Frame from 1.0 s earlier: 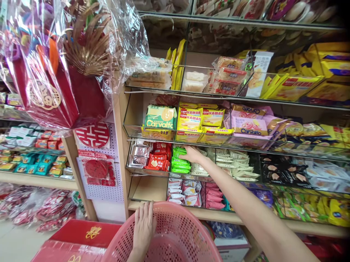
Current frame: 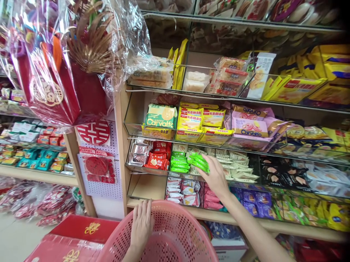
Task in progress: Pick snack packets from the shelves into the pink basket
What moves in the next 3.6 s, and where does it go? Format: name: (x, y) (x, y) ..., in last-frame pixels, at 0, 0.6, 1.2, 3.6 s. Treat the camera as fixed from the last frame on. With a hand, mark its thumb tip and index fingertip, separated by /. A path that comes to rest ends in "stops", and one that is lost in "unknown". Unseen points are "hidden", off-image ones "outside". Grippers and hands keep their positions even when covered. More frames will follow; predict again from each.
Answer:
pink plastic basket: (161, 238) (160, 251) (163, 254) (163, 254)
bunch of green snack packets: (198, 162) (171, 236) (173, 239) (168, 245)
left hand: (149, 215)/(151, 201) (150, 214)/(153, 201) (166, 226)/(168, 218) (175, 241)/(172, 236)
right hand: (198, 169)/(202, 155) (176, 232)/(171, 233) (178, 234)/(171, 235) (186, 240)/(175, 233)

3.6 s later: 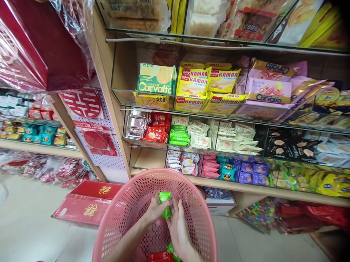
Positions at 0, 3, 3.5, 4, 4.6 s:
pink plastic basket: (156, 222) (156, 222) (156, 222) (156, 222) (156, 199)

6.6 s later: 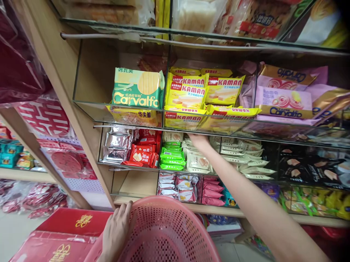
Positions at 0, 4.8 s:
pink plastic basket: (156, 236) outside
left hand: (132, 212)/(132, 206) outside/(231, 230)

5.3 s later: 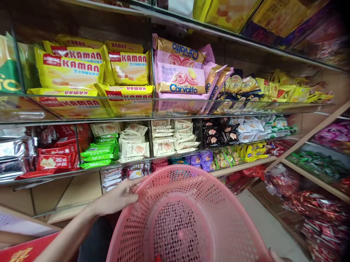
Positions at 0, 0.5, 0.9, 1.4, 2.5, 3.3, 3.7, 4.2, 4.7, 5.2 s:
pink plastic basket: (186, 220) (200, 230) (199, 227) (192, 222) (193, 209) (190, 202) (192, 202) (193, 203) (194, 205) (195, 225)
bunch of cream snack packets: (163, 135) (163, 135) (163, 135) (163, 135) (163, 135) (163, 135) (162, 134) (163, 134) (166, 139) (204, 178)
left hand: (141, 197)/(152, 187) (159, 201)/(168, 187) (162, 201)/(167, 189) (155, 205)/(156, 194) (155, 202)/(156, 192) (153, 202)/(154, 192) (153, 203)/(153, 192) (153, 203)/(155, 192) (153, 203)/(156, 192) (156, 202)/(159, 191)

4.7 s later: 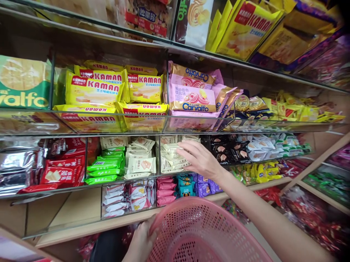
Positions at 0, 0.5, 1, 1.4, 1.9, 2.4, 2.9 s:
pink plastic basket: (205, 234) outside outside outside outside stops
bunch of cream snack packets: (175, 154) (216, 200) (219, 235) outside outside outside (181, 261)
left hand: (157, 228)/(161, 214) (161, 227)/(164, 213) (162, 227)/(165, 214) (157, 234)/(157, 216) outside/(197, 261) outside/(183, 253) outside/(180, 250)
right hand: (183, 168)/(177, 151) (229, 206)/(220, 193) (226, 230)/(214, 223) (218, 258)/(207, 250) outside outside/(186, 258) outside/(186, 258)

